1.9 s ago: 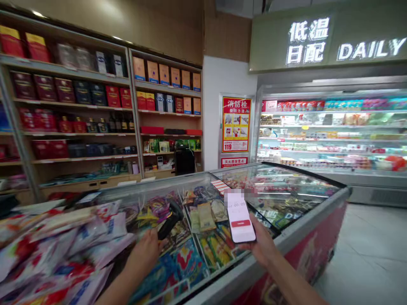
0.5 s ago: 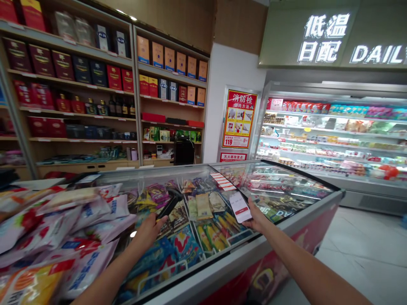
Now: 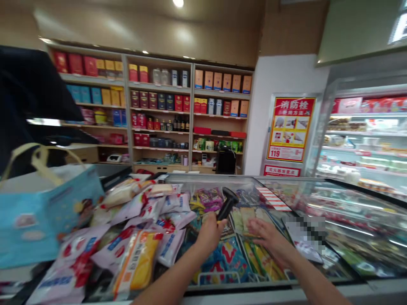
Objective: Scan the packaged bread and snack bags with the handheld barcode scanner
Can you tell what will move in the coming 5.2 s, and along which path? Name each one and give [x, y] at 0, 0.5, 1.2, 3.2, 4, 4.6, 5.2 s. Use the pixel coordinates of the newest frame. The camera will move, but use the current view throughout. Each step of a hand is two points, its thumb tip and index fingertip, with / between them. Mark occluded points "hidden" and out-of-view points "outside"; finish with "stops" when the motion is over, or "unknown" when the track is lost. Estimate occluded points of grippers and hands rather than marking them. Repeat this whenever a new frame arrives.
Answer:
black and yellow barcode scanner: [226, 205] [238, 225] [248, 222] [334, 249] [213, 239] [237, 221] [241, 226]
yellow packaged bread with orange label: [138, 261] [138, 261] [138, 261] [148, 256] [155, 249] [214, 231] hidden
left hand: [222, 221]/[219, 221] [137, 254]/[122, 244] [150, 259]/[163, 235] [152, 280]/[164, 238] [148, 265]/[156, 251] [205, 227]/[206, 221] unknown
right hand: [249, 220]/[247, 219] [236, 218]/[234, 219] [242, 220]/[241, 216] [323, 252]/[318, 242] [205, 240]/[205, 230] [225, 225]/[225, 216] [233, 231]/[239, 240]

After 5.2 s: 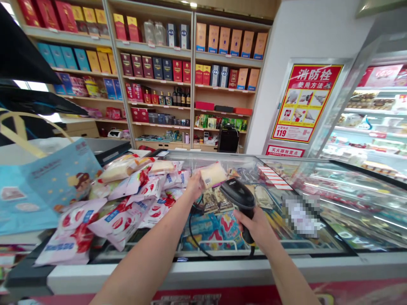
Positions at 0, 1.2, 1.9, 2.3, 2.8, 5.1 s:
black and yellow barcode scanner: [242, 205] [230, 191] [227, 194] [226, 179] [224, 183] [262, 177]
right hand: [234, 210]/[238, 218] [222, 194]/[226, 198] [219, 194]/[222, 196] [217, 181]/[224, 185] [217, 183]/[221, 188] [253, 175]/[256, 176]

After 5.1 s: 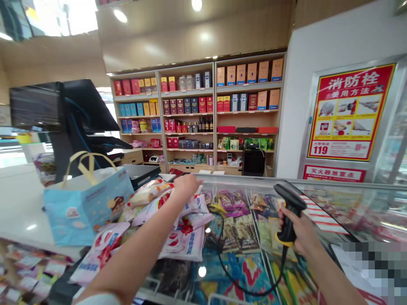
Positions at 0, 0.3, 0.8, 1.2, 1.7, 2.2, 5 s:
black and yellow barcode scanner: [289, 210] [246, 207] [245, 215] [243, 214] [243, 213] [242, 213] [299, 211]
pale packaged bread slice: hidden [187, 203] [189, 209] [192, 210] [192, 225] hidden [276, 195]
left hand: [196, 180]/[186, 182] [184, 209]/[191, 207] [185, 213]/[178, 208] [190, 216]/[189, 199] [203, 202]/[200, 200] unknown
right hand: [276, 207]/[282, 209] [235, 204]/[241, 204] [233, 213]/[241, 217] [232, 213]/[240, 216] [232, 212]/[239, 214] [232, 212]/[238, 212] [289, 205]/[291, 209]

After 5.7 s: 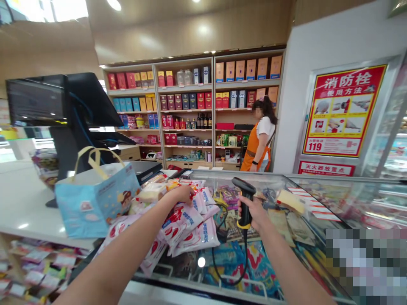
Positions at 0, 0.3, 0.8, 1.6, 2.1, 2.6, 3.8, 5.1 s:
black and yellow barcode scanner: [245, 198] [242, 204] [244, 204] [241, 204] [244, 202] [243, 202] [240, 204] [237, 201]
pink and white snack bag: [181, 220] [181, 220] [185, 221] [220, 197] [221, 203] [217, 197] [209, 178] [210, 180]
left hand: [190, 205]/[193, 197] [204, 221]/[198, 197] [171, 257]/[185, 219] [217, 207]/[215, 196] [226, 209]/[224, 197] [217, 196]/[216, 192] [210, 182]/[207, 178] [210, 183]/[209, 182]
right hand: [236, 197]/[241, 198] [233, 201]/[238, 208] [235, 202]/[240, 207] [233, 203]/[236, 199] [232, 207]/[236, 194] [233, 206]/[237, 201] [232, 203]/[234, 206] [229, 201]/[235, 205]

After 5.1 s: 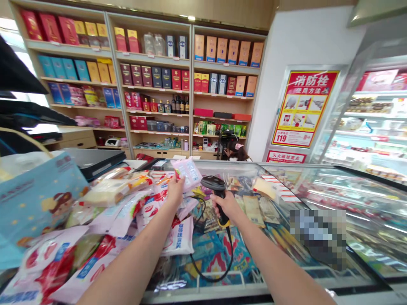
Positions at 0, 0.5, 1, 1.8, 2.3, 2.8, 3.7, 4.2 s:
black and yellow barcode scanner: [218, 195] [273, 189] [279, 193] [230, 188] [226, 195] [219, 198] [213, 203] [213, 202]
pink and white snack bag: [187, 174] [263, 179] [271, 186] [289, 202] stops
pink and white snack bag: [155, 206] [155, 206] [155, 206] [173, 199] [181, 179] [186, 188] [194, 190] [192, 190]
left hand: [187, 177]/[186, 175] [254, 183]/[251, 181] unknown
right hand: [209, 196]/[216, 199] [262, 187]/[265, 188] [271, 191]/[270, 193] [220, 186]/[224, 186] [216, 193]/[220, 193] [210, 201]/[213, 201] [203, 204]/[207, 209] [204, 202]/[208, 205]

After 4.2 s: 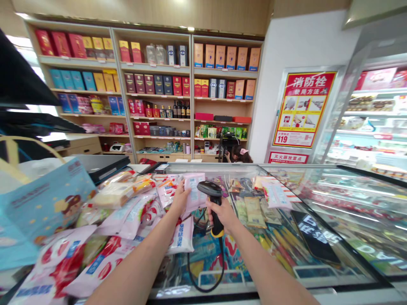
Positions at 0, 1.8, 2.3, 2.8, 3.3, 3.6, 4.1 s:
black and yellow barcode scanner: [213, 202] [235, 186] [219, 195] [212, 199] [209, 200] [207, 201] [225, 193]
pink and white snack bag: [193, 191] [271, 194] stops
pink and white snack bag: hidden [183, 196] [178, 175] [185, 183] [191, 187] [191, 187] [199, 183]
left hand: [193, 188]/[191, 177] [181, 205]/[180, 188] [180, 178]/[181, 178] [192, 190]/[188, 182] [196, 196]/[195, 187] [196, 196]/[195, 187] [202, 190]/[202, 182]
right hand: [204, 202]/[208, 205] [227, 182]/[231, 186] [211, 193]/[215, 197] [204, 199]/[208, 202] [199, 202]/[203, 204] [199, 204]/[203, 206] [216, 192]/[221, 196]

